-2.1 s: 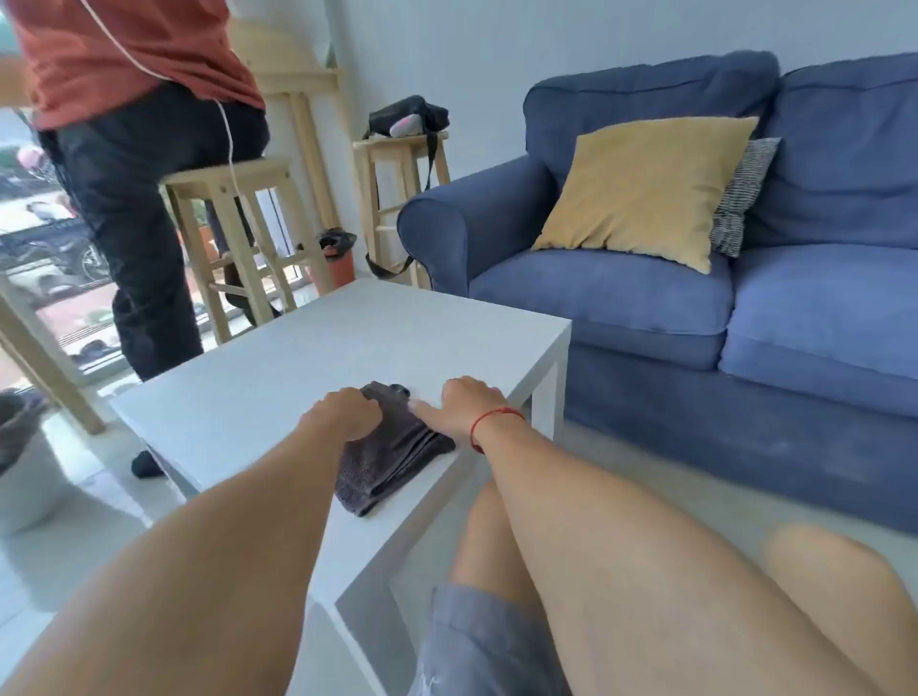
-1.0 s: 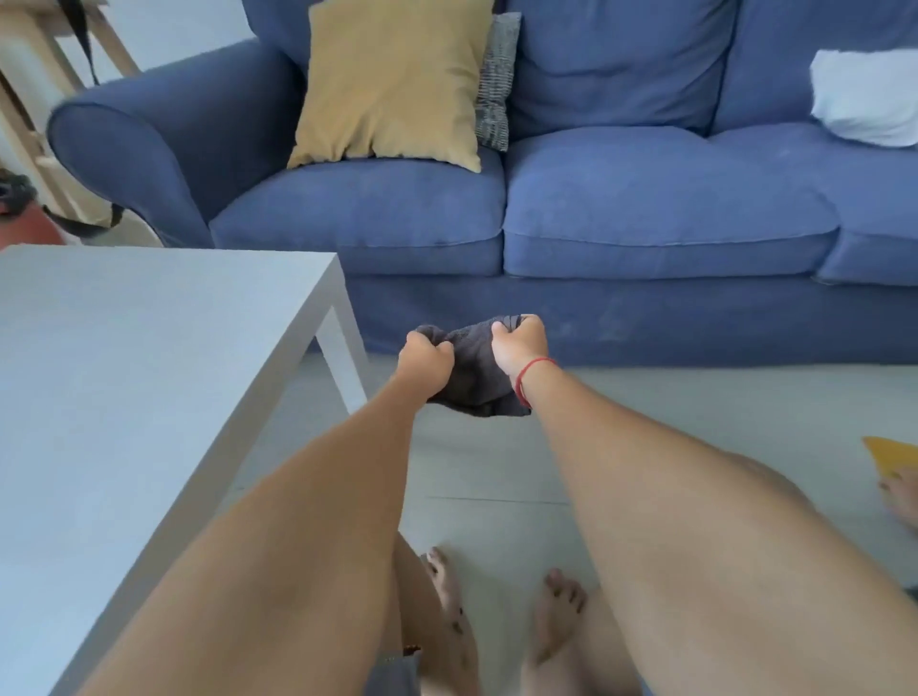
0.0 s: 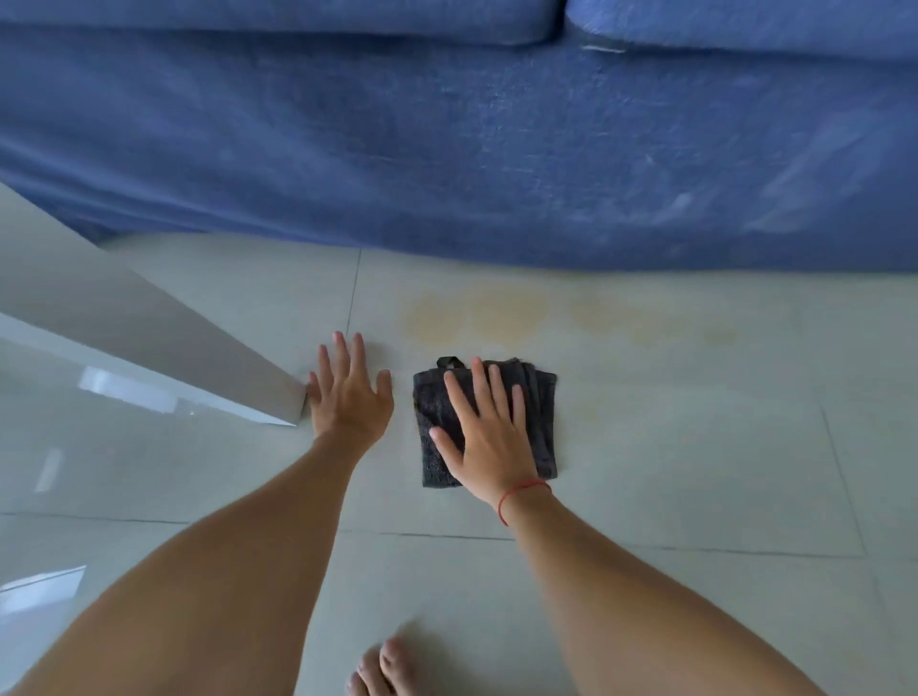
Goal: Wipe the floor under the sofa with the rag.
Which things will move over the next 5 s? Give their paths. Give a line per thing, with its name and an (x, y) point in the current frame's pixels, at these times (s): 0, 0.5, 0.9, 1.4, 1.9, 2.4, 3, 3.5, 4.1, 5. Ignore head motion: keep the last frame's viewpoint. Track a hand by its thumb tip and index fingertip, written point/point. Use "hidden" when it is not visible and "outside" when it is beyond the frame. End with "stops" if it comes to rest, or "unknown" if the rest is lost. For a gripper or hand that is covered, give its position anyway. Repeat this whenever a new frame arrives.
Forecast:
dark gray folded rag: (485, 420) (493, 355) (452, 342) (472, 397) (467, 336) (579, 343) (479, 351) (546, 350) (507, 334) (519, 319)
left hand: (382, 369)/(351, 331) (379, 373)/(360, 336) (375, 374)/(359, 336) (377, 371)/(359, 335) (375, 374)/(358, 338) (403, 351)/(388, 316) (400, 353)/(386, 318) (402, 351)/(388, 316) (408, 340)/(387, 303) (437, 327)/(415, 293)
right hand: (438, 429)/(454, 380) (455, 345)/(469, 313) (409, 352)/(407, 318) (432, 400)/(427, 369) (430, 342)/(431, 313) (545, 326)/(561, 299) (439, 370)/(432, 341) (503, 350)/(513, 313) (479, 340)/(475, 313) (481, 322)/(475, 298)

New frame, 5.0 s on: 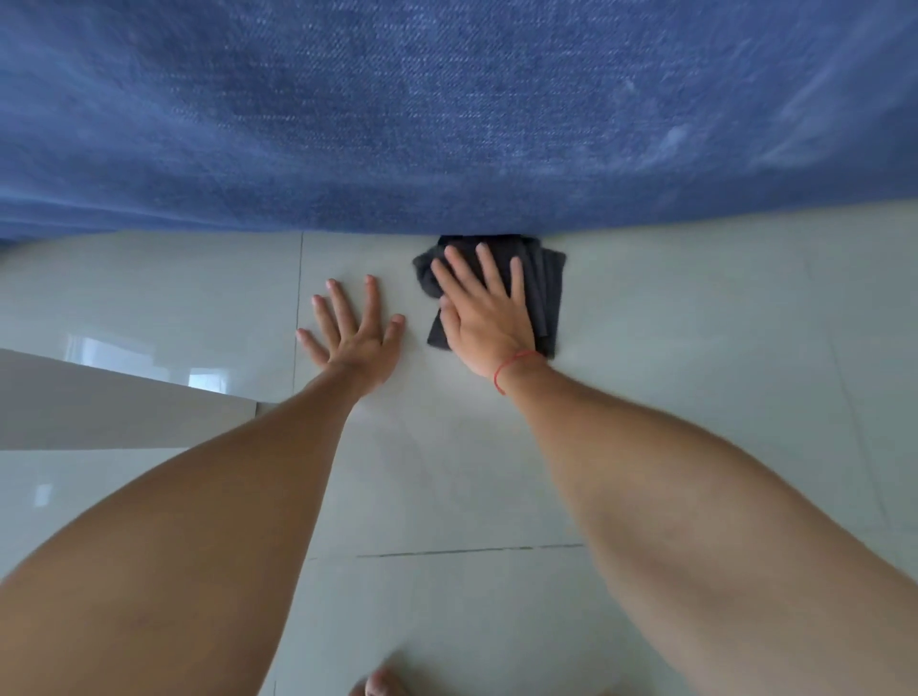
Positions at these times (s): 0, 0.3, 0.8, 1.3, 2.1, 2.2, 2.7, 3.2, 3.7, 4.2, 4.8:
dark gray folded rag: (493, 294) (547, 370) (640, 339) (755, 382) (689, 364) (710, 332) (556, 372) (729, 407) (496, 411) (519, 370) (555, 321)
left hand: (399, 314)/(370, 276) (443, 330)/(421, 289) (465, 341)/(446, 298) (468, 341)/(449, 298) (468, 340)/(449, 297) (468, 340)/(449, 296) (460, 339)/(439, 295) (404, 380)/(365, 342) (347, 403)/(324, 362) (352, 401)/(332, 359) (329, 390)/(289, 352)
right hand: (449, 304)/(441, 275) (516, 381)/(504, 345) (586, 322)/(600, 285) (712, 365)/(722, 332) (648, 353)/(651, 319) (669, 309)/(685, 278) (513, 387)/(503, 350) (667, 380)/(695, 347) (465, 430)/(457, 394) (458, 374)/(465, 340) (514, 311)/(526, 278)

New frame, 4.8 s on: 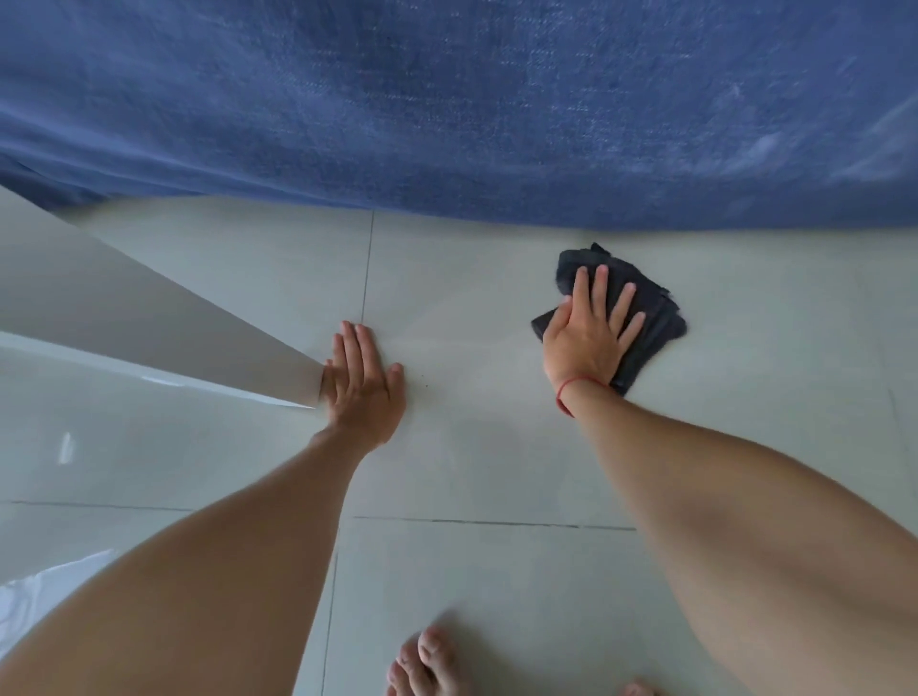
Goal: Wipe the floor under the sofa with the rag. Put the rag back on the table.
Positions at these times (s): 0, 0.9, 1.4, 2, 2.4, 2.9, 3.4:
dark gray folded rag: (610, 317) (707, 351) (558, 359) (558, 390) (571, 469) hidden hidden
left hand: (390, 364)/(354, 326) (388, 365)/(355, 326) (454, 335)/(432, 335) (530, 386)/(497, 373) (534, 455)/(516, 429) unknown
right hand: (571, 305)/(584, 274) (669, 338)/(675, 306) (572, 350)/(590, 325) (595, 385)/(614, 382) (628, 458)/(632, 442) unknown

